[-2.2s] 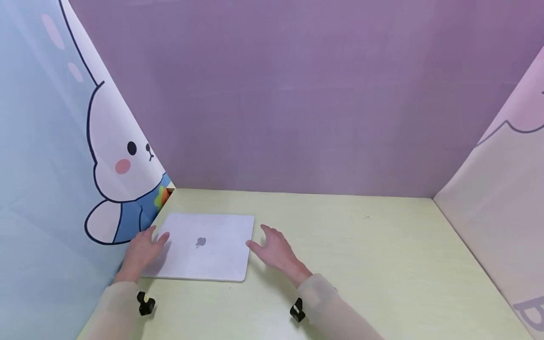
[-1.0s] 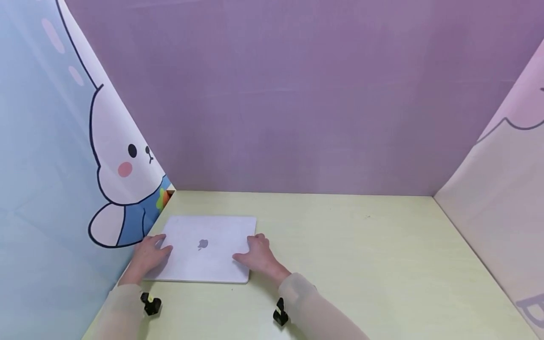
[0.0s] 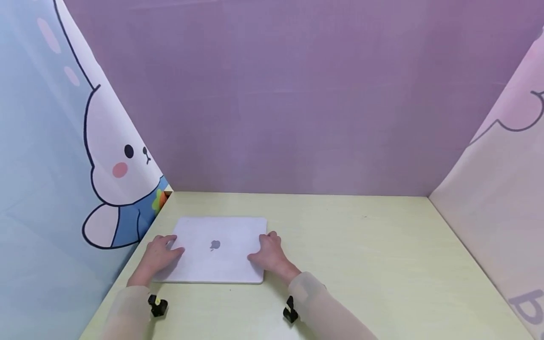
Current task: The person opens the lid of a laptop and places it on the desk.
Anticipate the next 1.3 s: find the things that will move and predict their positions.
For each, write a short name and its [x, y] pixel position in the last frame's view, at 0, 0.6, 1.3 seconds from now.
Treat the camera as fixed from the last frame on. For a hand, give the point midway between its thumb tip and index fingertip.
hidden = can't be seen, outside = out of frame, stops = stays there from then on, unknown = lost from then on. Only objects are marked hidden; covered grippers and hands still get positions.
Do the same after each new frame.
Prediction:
silver Apple laptop: [214, 248] [222, 249] [232, 250]
left hand: [176, 244] [184, 245] [193, 246]
right hand: [252, 250] [260, 251] [269, 251]

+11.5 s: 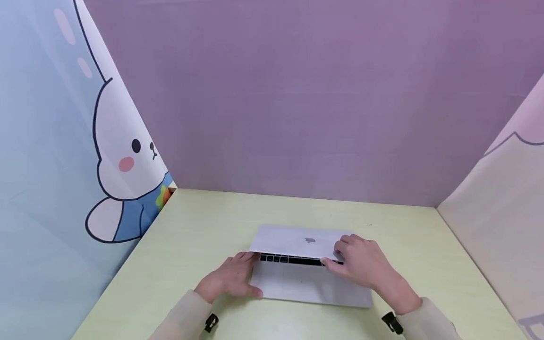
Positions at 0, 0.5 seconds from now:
right hand: [332, 263] [331, 246]

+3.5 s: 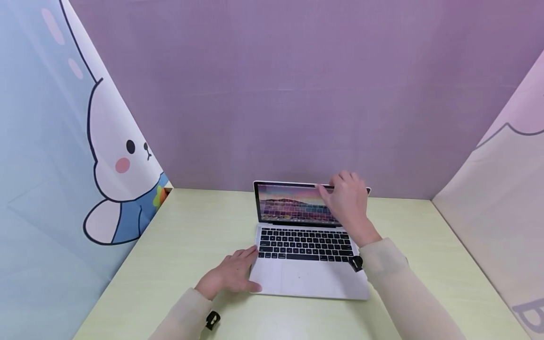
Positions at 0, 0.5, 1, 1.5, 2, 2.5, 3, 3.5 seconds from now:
right hand: [323, 188] [322, 183] [321, 179] [320, 175] [319, 174] stops

